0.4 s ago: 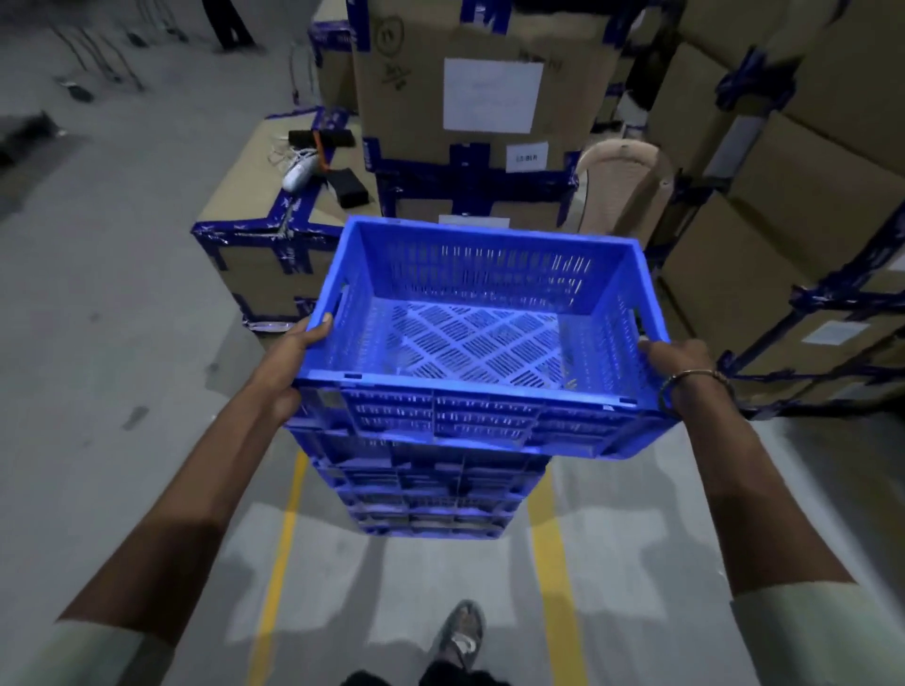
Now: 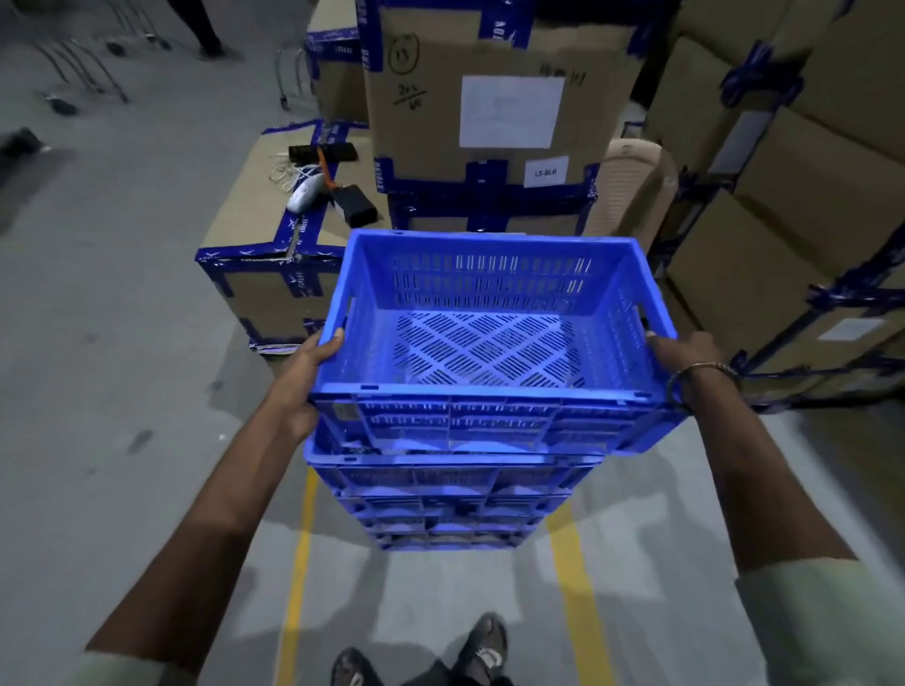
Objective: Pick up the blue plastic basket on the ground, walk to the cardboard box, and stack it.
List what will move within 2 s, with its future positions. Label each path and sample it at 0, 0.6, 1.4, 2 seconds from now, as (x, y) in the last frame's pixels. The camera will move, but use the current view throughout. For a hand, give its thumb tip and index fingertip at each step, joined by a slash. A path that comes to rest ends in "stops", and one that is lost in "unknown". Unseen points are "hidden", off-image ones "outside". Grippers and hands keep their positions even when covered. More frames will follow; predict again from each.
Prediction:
blue plastic basket: (492, 339) (451, 347) (447, 347) (434, 349)
left hand: (348, 333)/(356, 327) (300, 341)/(311, 332) (298, 340)/(275, 313) (344, 376)/(326, 417)
right hand: (646, 336)/(662, 351) (605, 333)/(623, 352) (611, 336)/(638, 346) (549, 353)/(563, 400)

